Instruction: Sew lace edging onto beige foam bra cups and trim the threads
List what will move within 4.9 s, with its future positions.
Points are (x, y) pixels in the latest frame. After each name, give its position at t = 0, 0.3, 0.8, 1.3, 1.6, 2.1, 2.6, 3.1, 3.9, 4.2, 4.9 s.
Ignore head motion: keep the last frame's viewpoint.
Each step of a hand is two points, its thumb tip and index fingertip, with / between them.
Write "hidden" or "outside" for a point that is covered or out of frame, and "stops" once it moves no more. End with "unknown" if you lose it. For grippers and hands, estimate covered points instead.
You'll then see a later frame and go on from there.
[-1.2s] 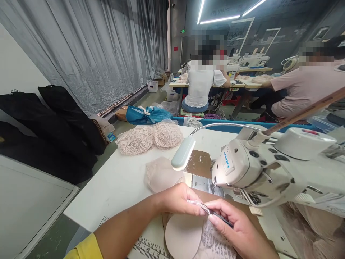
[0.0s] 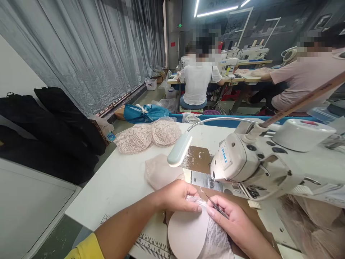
black-handled metal scissors: (217, 206) (216, 203) (215, 210) (215, 210) (214, 209) (211, 209) (209, 203) (214, 210) (213, 209) (212, 208) (210, 203)
left hand: (202, 213)/(200, 207) (206, 211)/(205, 209) (208, 212)/(198, 214) (207, 212)/(197, 214) (207, 212)/(197, 214) (208, 220)/(191, 212) (207, 217)/(201, 215) (184, 205)/(190, 191) (205, 210)/(203, 210) (208, 212)/(196, 213) (207, 216)/(203, 214)
right hand: (206, 204)/(209, 211) (216, 202)/(208, 202) (207, 207)/(203, 207) (207, 208)/(202, 209) (208, 206)/(203, 210) (203, 208)/(200, 211) (202, 203)/(199, 199) (201, 206)/(205, 216) (206, 207)/(200, 204) (203, 206)/(199, 208) (201, 200)/(200, 201)

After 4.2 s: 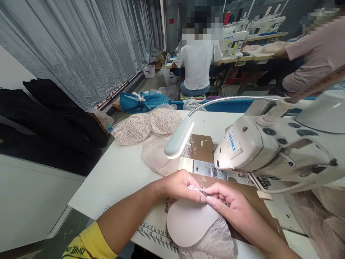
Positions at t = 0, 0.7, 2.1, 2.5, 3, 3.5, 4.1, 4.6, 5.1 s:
beige foam bra cup with lace: (197, 224) (198, 226) (200, 231) (200, 232) (200, 237) (200, 212) (204, 212) (189, 202) (229, 233)
beige foam bra cup with lace: (160, 155) (160, 155) (160, 155) (160, 155) (160, 155) (160, 155) (160, 155) (163, 167) (165, 193)
black-handled metal scissors: (216, 198) (213, 193) (216, 199) (212, 200) (222, 194) (230, 189) (230, 186) (237, 199) (245, 218)
left hand: (211, 203)/(198, 203) (210, 206)/(205, 203) (208, 201)/(206, 198) (208, 205)/(204, 205) (210, 208)/(197, 207) (186, 173)/(179, 178) (171, 181)/(170, 173) (167, 156)/(166, 146) (174, 170)/(173, 166)
right hand: (206, 196)/(202, 198) (204, 190)/(203, 191) (213, 196)/(206, 193) (205, 197)/(201, 201) (203, 191)/(205, 200) (222, 183)/(213, 176) (223, 186)/(216, 190) (195, 217)/(183, 210) (227, 217)/(226, 224)

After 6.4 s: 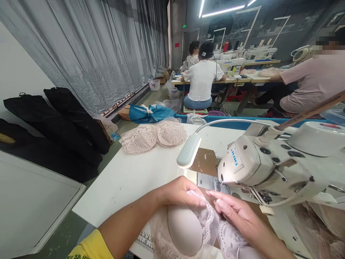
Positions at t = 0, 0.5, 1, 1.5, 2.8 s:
black-handled metal scissors: (220, 204) (215, 208) (214, 207) (212, 204) (214, 198)
left hand: (206, 206)/(205, 204) (208, 210)/(203, 208) (208, 213)/(199, 209) (208, 214)/(195, 210) (204, 207)/(202, 204)
right hand: (217, 198)/(206, 194) (207, 203)/(203, 205) (207, 204)/(204, 208) (204, 201)/(205, 208) (210, 195)/(204, 192)

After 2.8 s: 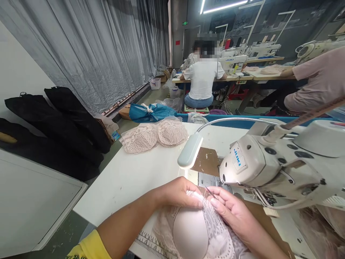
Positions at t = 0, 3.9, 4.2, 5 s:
beige foam bra cup with lace: (191, 229) hidden hidden outside
black-handled metal scissors: (216, 199) outside outside outside
left hand: (205, 208)/(204, 204) outside outside (182, 246)/(183, 206)
right hand: (212, 196)/(205, 192) outside outside unknown

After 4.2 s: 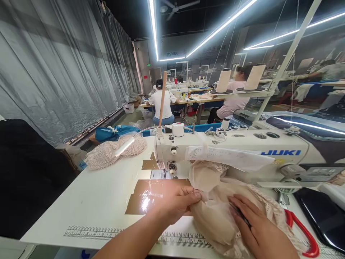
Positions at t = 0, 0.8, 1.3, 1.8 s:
beige foam bra cup with lace: (217, 222) (122, 240) (115, 253) outside
beige foam bra cup with lace: (208, 180) (96, 192) (94, 205) (94, 205)
black-handled metal scissors: (240, 214) (180, 212) (136, 211) (189, 192)
left hand: (201, 194)/(204, 200) (122, 207)/(130, 189) (126, 249)/(139, 220) outside/(135, 241)

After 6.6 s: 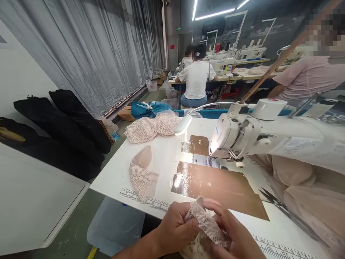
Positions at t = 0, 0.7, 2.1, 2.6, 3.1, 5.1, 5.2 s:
beige foam bra cup with lace: (202, 230) (223, 215) (200, 217) (205, 211) (211, 213) hidden (192, 171)
left hand: (203, 220)/(199, 229) (177, 189)/(192, 193) (203, 226)/(200, 207) (203, 200)/(197, 203) (208, 201)/(201, 205) unknown
right hand: (211, 230)/(207, 208) (245, 205)/(229, 206) unknown

